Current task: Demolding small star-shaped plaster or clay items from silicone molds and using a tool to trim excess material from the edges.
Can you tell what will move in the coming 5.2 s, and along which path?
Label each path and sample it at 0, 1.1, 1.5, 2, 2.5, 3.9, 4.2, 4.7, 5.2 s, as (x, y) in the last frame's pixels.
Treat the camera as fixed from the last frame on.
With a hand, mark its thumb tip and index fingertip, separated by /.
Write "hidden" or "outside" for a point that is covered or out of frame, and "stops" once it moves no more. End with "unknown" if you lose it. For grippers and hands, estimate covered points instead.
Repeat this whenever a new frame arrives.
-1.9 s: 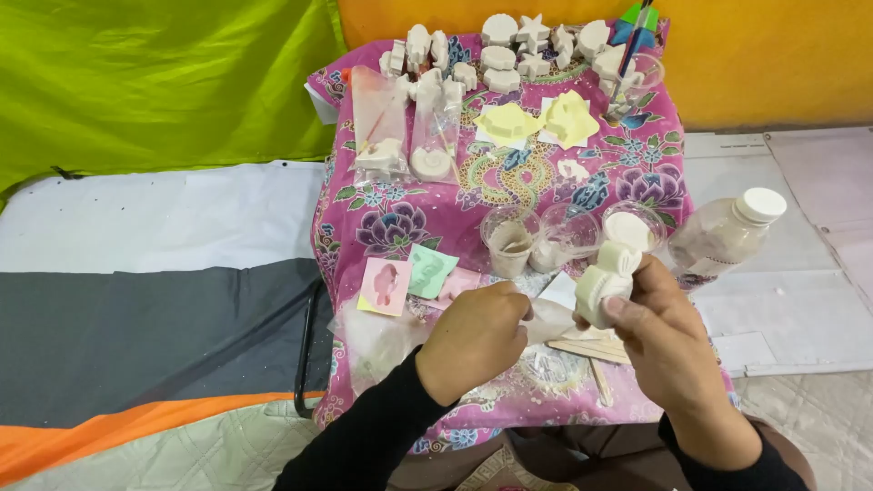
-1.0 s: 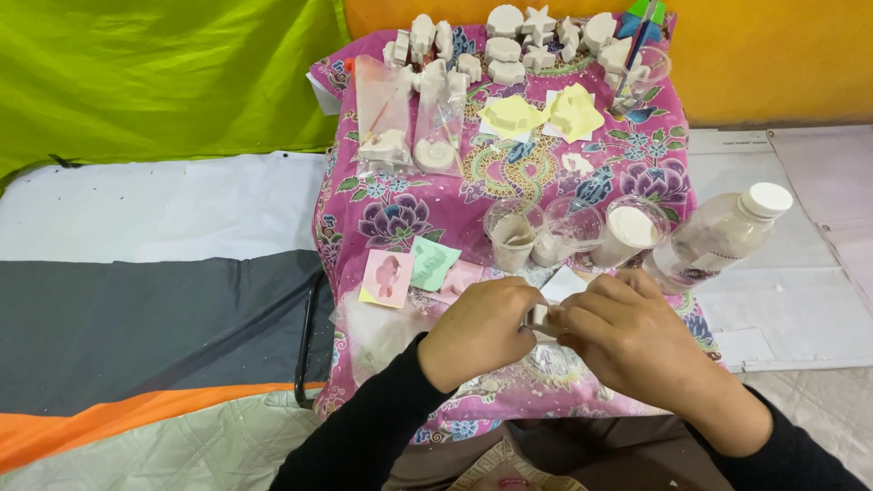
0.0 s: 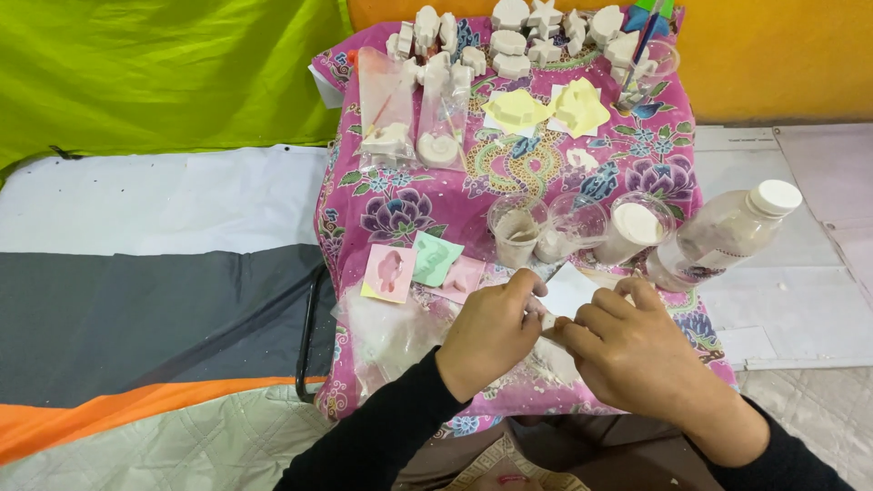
white plaster figure: (550, 325) (569, 336) (577, 340) (577, 358) (572, 340) (557, 370) (557, 356) (555, 348) (552, 359)
clear plastic bag: (548, 341) (557, 351) (554, 364) (573, 386) (544, 377) (552, 418) (540, 403) (543, 387) (547, 364)
left hand: (536, 310)/(538, 295) (549, 306)/(550, 300) (555, 338)/(575, 311) (548, 348)/(540, 351) (556, 324)/(560, 306) (546, 353)/(522, 359) (550, 344)/(551, 299) (545, 355)/(556, 338) (541, 336)/(544, 350)
right hand: (570, 327)/(576, 338) (568, 336)/(580, 335) (581, 351)/(589, 338) (585, 369)/(570, 348) (581, 341)/(582, 322) (571, 369)/(571, 364) (569, 359)/(571, 351) (579, 329)/(599, 339) (580, 314)/(579, 322)

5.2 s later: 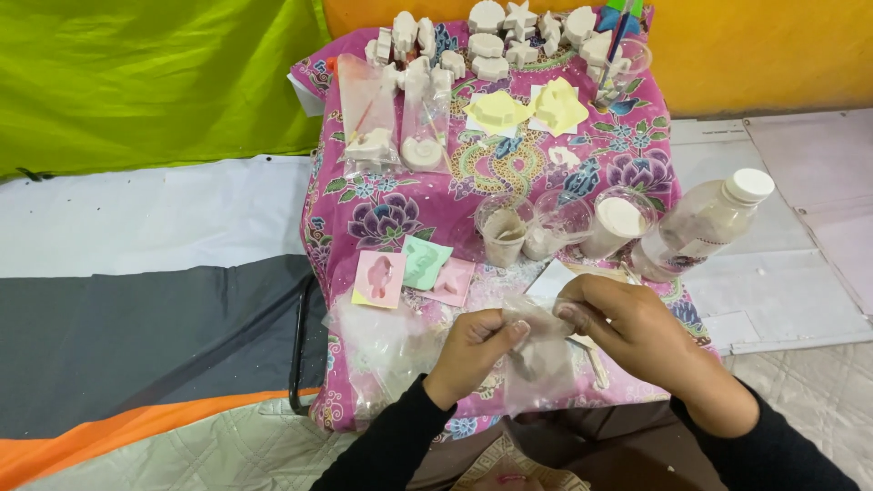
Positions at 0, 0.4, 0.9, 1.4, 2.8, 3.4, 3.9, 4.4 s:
white plaster figure: (542, 352) (523, 341) (520, 320) (511, 324) (517, 351) (524, 359) (528, 348) (534, 351)
clear plastic bag: (537, 357) (533, 325) (578, 297) (558, 323) (551, 352) (553, 360) (559, 351) (555, 351)
left hand: (530, 330)/(534, 344) (518, 315)/(526, 325) (519, 353)/(490, 315) (476, 314)/(482, 315) (494, 334)/(487, 321) (511, 347)/(503, 332) (510, 360)/(507, 328) (506, 353)/(498, 335)
right hand: (566, 306)/(566, 314) (533, 369)/(546, 272) (548, 324)/(549, 331) (540, 337)/(551, 325) (578, 360)/(543, 323) (546, 372)/(547, 347) (560, 363)/(540, 337) (562, 363)/(548, 348)

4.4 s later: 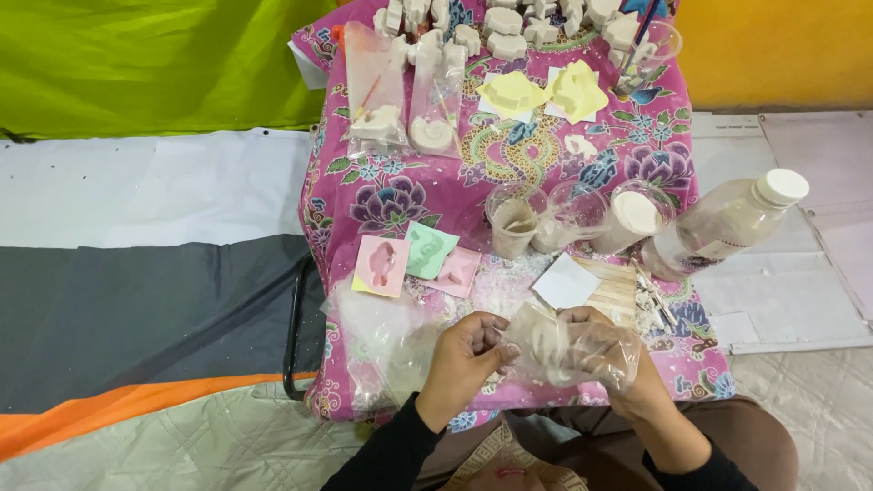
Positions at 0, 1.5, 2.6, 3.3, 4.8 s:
white plaster figure: (548, 348) (529, 330) (509, 325) (514, 322) (485, 314)
clear plastic bag: (570, 349) (551, 333) (550, 345) (547, 352) (564, 300)
left hand: (519, 349)/(510, 330) (523, 344)/(518, 322) (524, 348)/(514, 329) (536, 349)/(534, 320) (503, 316)/(493, 312)
right hand: (579, 363)/(562, 345) (578, 337)/(574, 328) (569, 361)/(539, 345) (577, 384)/(574, 381) (723, 273)/(699, 281)

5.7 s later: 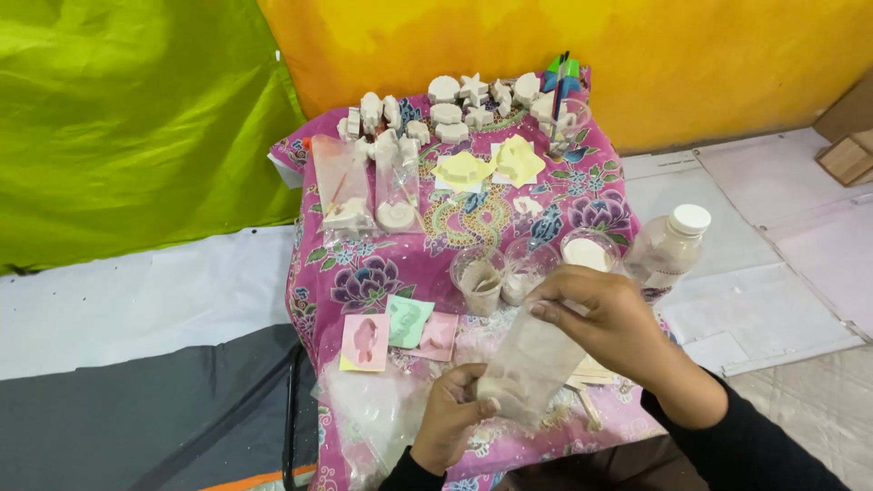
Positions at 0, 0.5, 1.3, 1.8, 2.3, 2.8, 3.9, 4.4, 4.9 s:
white plaster figure: (505, 396) (464, 316) (469, 311) (464, 307) stops
clear plastic bag: (532, 357) (471, 275) (476, 278) (478, 274) (487, 271) (490, 265) (489, 271) stops
blue paintbrush: hidden (547, 110) (560, 93) (565, 60) (514, 134) (467, 207) hidden hidden (594, 180)
left hand: (499, 405)/(496, 372) (455, 314)/(455, 299) (462, 309)/(460, 297) (458, 306)/(452, 291) (460, 304)/(442, 273) stops
right hand: (532, 310)/(530, 307) (561, 69)/(567, 80) (576, 59)/(577, 76) outside (565, 48)/outside (497, 155)/(515, 117) unknown

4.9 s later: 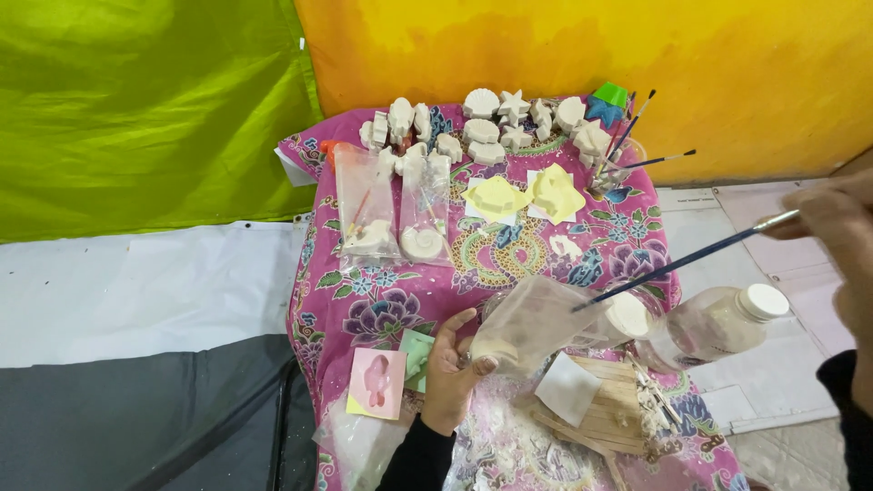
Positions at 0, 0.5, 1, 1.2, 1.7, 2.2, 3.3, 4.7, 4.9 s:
white plaster figure: (496, 355) (498, 361) (500, 361) (499, 363) (499, 370) (482, 366) stops
clear plastic bag: (535, 326) (533, 326) (538, 323) (537, 329) (536, 349) (515, 328) stops
blue paintbrush: (696, 255) (525, 317) (526, 316) (518, 314) (506, 331) (478, 309) stops
dark-handled paintbrush: (652, 161) (652, 161) (652, 161) (652, 161) (652, 161) (641, 162) (635, 119) (630, 97) (630, 97)
left hand: (496, 361)/(473, 313) (500, 365)/(478, 316) (503, 364)/(486, 332) (497, 362)/(480, 327) (501, 370)/(485, 331) (479, 356)/(470, 327) stops
right hand: (774, 196)/(758, 206) (577, 282)/(610, 267) (570, 285)/(599, 267) (562, 283)/(587, 251) (544, 305)/(540, 264) (665, 165)/(685, 137) (645, 105)/(653, 122) (614, 166)/(625, 170) (620, 172)/(623, 176)

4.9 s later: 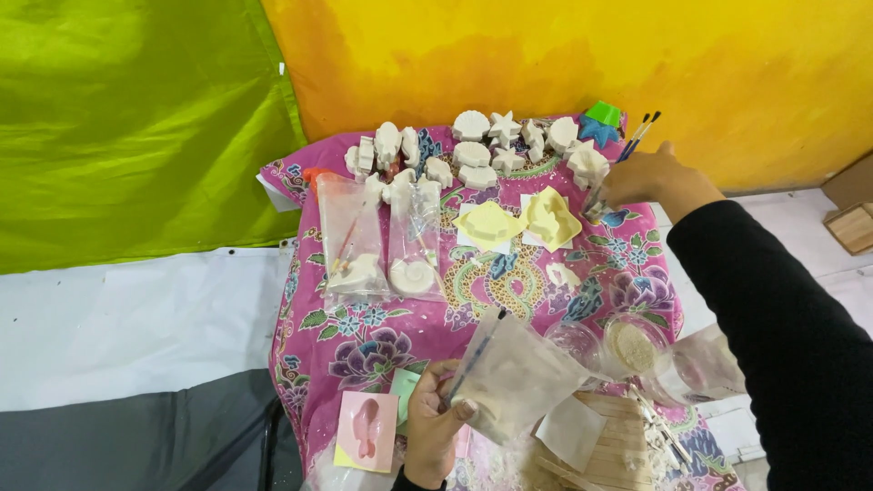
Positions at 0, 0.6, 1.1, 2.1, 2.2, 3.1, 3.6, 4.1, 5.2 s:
white plaster figure: (477, 412) (479, 411) (480, 412) (480, 413) (480, 413) (482, 414) (482, 412) (488, 413) (502, 422)
clear plastic bag: (516, 374) (518, 374) (522, 375) (523, 376) (524, 377) (527, 376) (527, 374) (536, 377) (533, 412)
blue paintbrush: (476, 356) (478, 357) (482, 358) (483, 357) (484, 359) (488, 358) (486, 356) (494, 359) (510, 376)
small green paint tube: hidden hidden hidden hidden hidden hidden (646, 177) (588, 327) hidden
left hand: (474, 402)/(458, 368) (474, 402)/(460, 368) (474, 403)/(462, 368) (474, 404)/(464, 369) (475, 406)/(464, 369) (478, 405)/(460, 357) (474, 403)/(457, 354) (482, 414)/(458, 358) (498, 424)/(468, 364)
right hand: (618, 199)/(622, 203) (608, 195)/(609, 207) (619, 192)/(619, 202) (617, 198)/(628, 198) (615, 201)/(631, 201) (613, 206)/(639, 203) (649, 176)/(658, 171) (609, 335)/(620, 328) (565, 422)/(573, 414)

